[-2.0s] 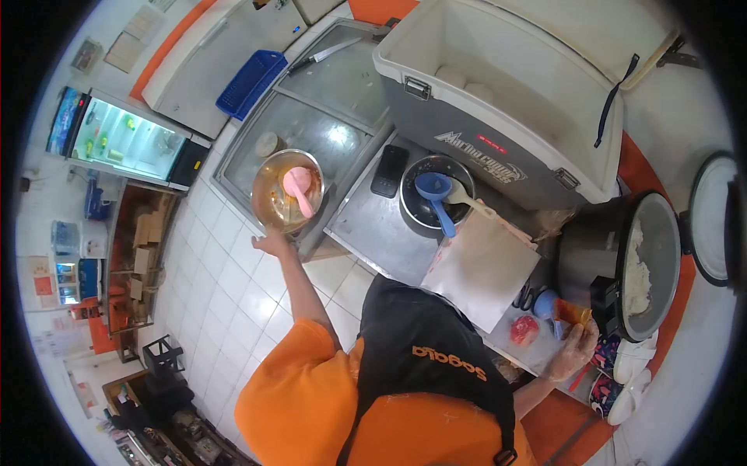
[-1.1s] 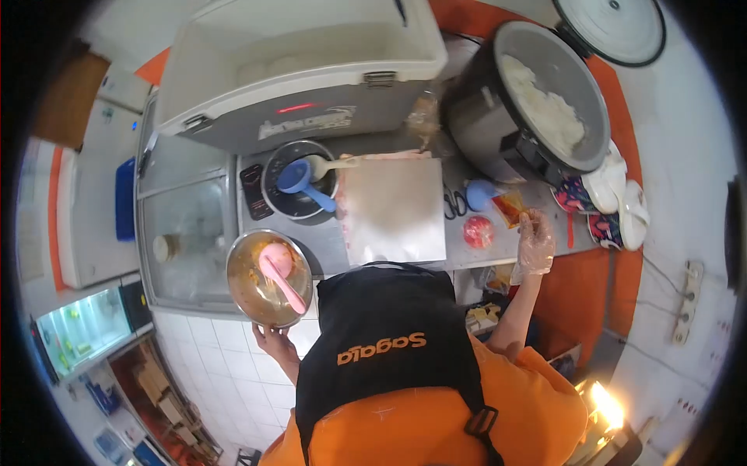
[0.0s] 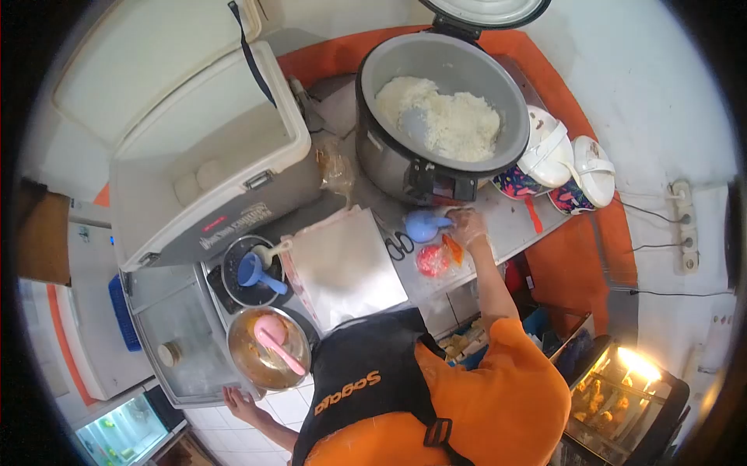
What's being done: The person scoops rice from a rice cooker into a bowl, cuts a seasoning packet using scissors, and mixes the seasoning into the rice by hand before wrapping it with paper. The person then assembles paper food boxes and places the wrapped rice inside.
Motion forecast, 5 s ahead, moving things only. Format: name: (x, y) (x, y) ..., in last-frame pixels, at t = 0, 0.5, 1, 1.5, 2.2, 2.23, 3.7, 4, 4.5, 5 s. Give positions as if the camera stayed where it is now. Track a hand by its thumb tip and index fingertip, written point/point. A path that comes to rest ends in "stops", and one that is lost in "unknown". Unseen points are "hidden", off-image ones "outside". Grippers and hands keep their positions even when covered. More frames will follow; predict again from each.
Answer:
pink plastic rice scoop: (273, 337) (273, 337) (273, 337) (273, 337) (273, 337) (273, 337) (265, 334) (248, 365) (242, 367) (250, 361)
blue plastic rice scoop: (425, 226) (531, 197) (447, 94) (449, 129) (419, 163) (419, 163) (266, 325) (275, 323) (257, 325) (283, 257)
left hand: (230, 390)/(223, 387) (236, 323)/(217, 313) (460, 195)/(453, 162) (463, 190)/(450, 167) (469, 190)/(449, 167) (470, 191)/(450, 166) (280, 361)/(264, 359) (260, 384)/(265, 385) (257, 384)/(262, 385) (266, 377)/(267, 376)
right hand: (447, 227)/(449, 215) (552, 216)/(547, 223) (471, 94)/(474, 92) (472, 115)/(474, 115) (450, 159)/(454, 159) (451, 158)/(454, 158) (281, 346)/(300, 346) (288, 336)/(292, 326) (266, 335)/(269, 327) (302, 289)/(310, 278)

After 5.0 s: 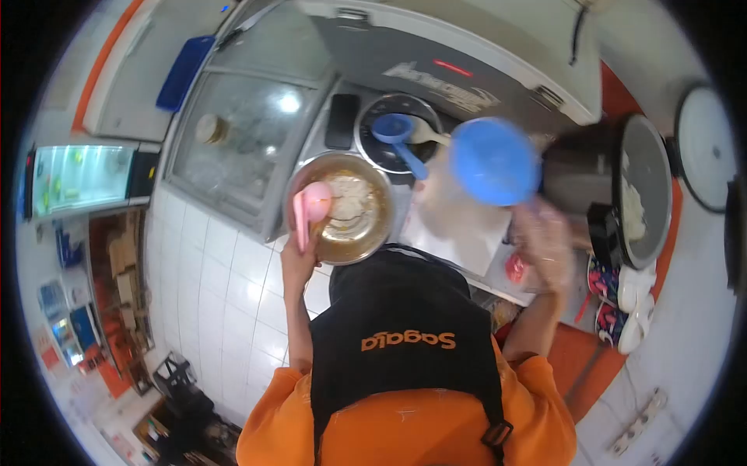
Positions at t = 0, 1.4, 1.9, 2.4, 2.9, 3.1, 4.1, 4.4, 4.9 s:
blue plastic rice scoop: (495, 162) hidden (611, 201) stops
orange seasoning packet: hidden (566, 278) (509, 247) (497, 223) (544, 242) (583, 301) (579, 398) (577, 387) (487, 293)
black-handled scissors: (513, 231) (513, 231) (513, 231) (512, 221) (542, 285) (570, 347) (560, 408) (556, 415) (533, 269)
left hand: (316, 234)/(313, 233) (521, 266)/(533, 240) (523, 260)/(524, 242) (520, 235)/(521, 225) (566, 264)/(571, 257) (591, 318)/(592, 315) (580, 405)/(576, 404) (578, 393)/(575, 394) (517, 320)/(521, 316)
right hand: (518, 210)/(513, 204) (575, 284)/(574, 278) (532, 260)/(533, 248) (513, 231)/(513, 232) (541, 305)/(540, 309) (556, 359)/(567, 357) (555, 413)/(550, 422) (561, 412)/(549, 420) (538, 294)/(543, 294)

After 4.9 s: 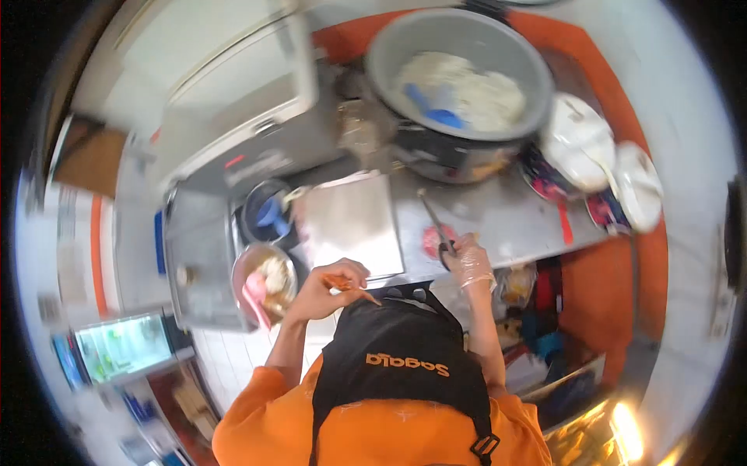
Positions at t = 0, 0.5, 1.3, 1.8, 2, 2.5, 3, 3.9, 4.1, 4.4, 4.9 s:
orange seasoning packet: (348, 287) (261, 330) (255, 289) (261, 287) (265, 287) (268, 289) (268, 291) (487, 203) (524, 196) (525, 190) (508, 199)
black-handled scissors: (440, 233) (444, 219) (450, 199) stops
left hand: (359, 296)/(357, 291) (254, 330)/(254, 324) (254, 296)/(253, 293) (253, 289)/(255, 290) (255, 288)/(257, 289) (256, 290)/(257, 290) (257, 293)/(259, 294) (310, 347)/(317, 345) (319, 346)/(326, 345) (326, 355)/(333, 353) (257, 317)/(248, 316)
right hand: (446, 253)/(458, 250) (393, 219)/(392, 210) (251, 290)/(257, 292) (258, 286)/(262, 287) (262, 284)/(265, 285) (264, 280)/(269, 281) (257, 278)/(263, 281) (484, 203)/(489, 197) (524, 198)/(533, 194) (525, 194)/(538, 191) (384, 191)/(392, 192)

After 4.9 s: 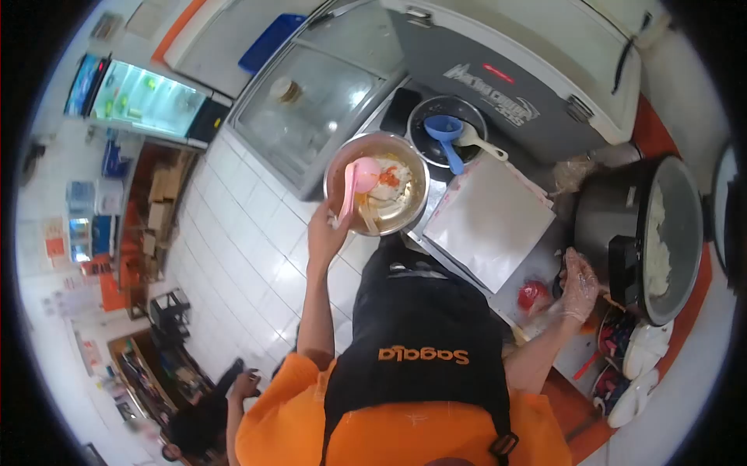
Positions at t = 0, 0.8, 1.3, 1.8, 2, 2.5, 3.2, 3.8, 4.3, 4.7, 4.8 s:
steel mixing bowl: (376, 184) (390, 193) stops
pink plastic rice scoop: (361, 179) (328, 181) (326, 186) (329, 182) (328, 178) (333, 175) (329, 179) stops
clear yellow-stained rice paddle: (368, 214) (387, 190) (405, 202) (372, 187) (362, 183) (405, 207) (394, 202) (374, 202) (402, 202) (371, 185) (372, 185)
left hand: (349, 214)/(336, 201) (333, 203)/(324, 201) (339, 207)/(328, 206) (340, 216)/(331, 212) (335, 207)/(326, 202) stops
right hand: (575, 254)/(574, 257) (382, 196)/(390, 201) (402, 200)/(412, 201) (371, 192)/(380, 194) (361, 192)/(372, 197) (409, 199)/(416, 201) (395, 196)/(402, 197) (377, 199)/(383, 201) (396, 203)/(403, 194) (367, 190)/(379, 189) (369, 195)/(380, 194)

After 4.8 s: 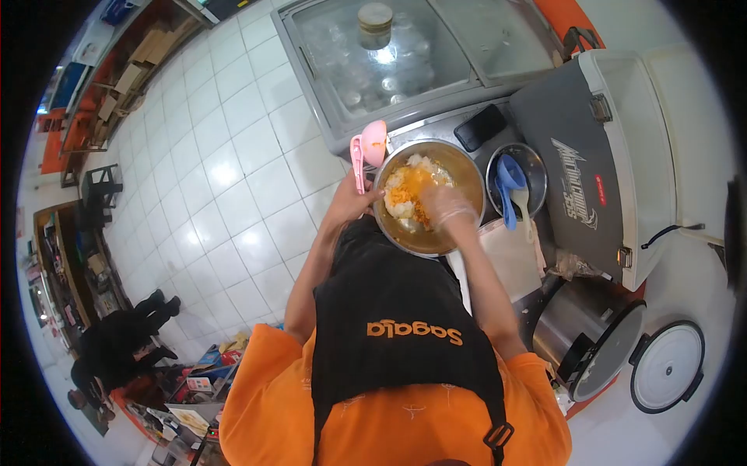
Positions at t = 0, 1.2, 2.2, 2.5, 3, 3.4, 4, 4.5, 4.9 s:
pink plastic rice scoop: (371, 146) (371, 146) (371, 151) (370, 151) (372, 159) (377, 149) (372, 151) (377, 153) (415, 184)
clear yellow-stained rice paddle: (418, 181) (402, 182) (428, 183) (433, 175) (436, 207) (440, 207) (446, 207) (442, 182) (458, 203)
left hand: (386, 191)/(370, 178) (384, 197)/(370, 180) (389, 196)/(372, 182) (388, 197)/(372, 183) (388, 198)/(375, 170) (389, 198)/(374, 169) (384, 194)/(371, 180) (376, 190)/(368, 185) (394, 198)/(390, 173)
right hand: (423, 198)/(428, 199) (416, 203)/(418, 203) (434, 196)/(437, 196) (443, 183)/(443, 186) (445, 197)/(449, 191) (451, 192)/(453, 187) (454, 226)/(451, 219) (456, 199)/(454, 186) (473, 215)/(473, 205)

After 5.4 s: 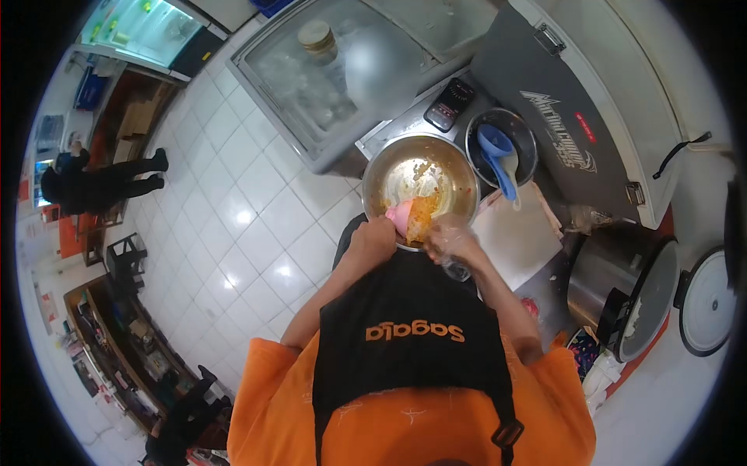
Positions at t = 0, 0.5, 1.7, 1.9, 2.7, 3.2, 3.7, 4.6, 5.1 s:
pink plastic rice scoop: (402, 218) (393, 191) (383, 161) (376, 161) (380, 170) (403, 210) (458, 195) (514, 248) (425, 206)
clear yellow-stained rice paddle: (425, 219) (451, 200) (395, 212) (413, 201) (439, 173) hidden hidden (433, 172) (433, 172)
left hand: (390, 233)/(382, 228) (377, 215)/(380, 225) (366, 188)/(374, 179) (356, 186)/(365, 180) (366, 199)/(377, 202) (405, 218)/(412, 222) (444, 227)/(449, 230) (404, 247)/(402, 230) (407, 288)/(407, 284)
right hand: (428, 242)/(433, 249) (454, 196)/(453, 188) (415, 223)/(416, 230) (439, 213)/(436, 222) (449, 181)/(454, 181) (396, 167)/(408, 136) (505, 184)/(470, 176) (521, 262)/(527, 256) (432, 215)/(437, 198)

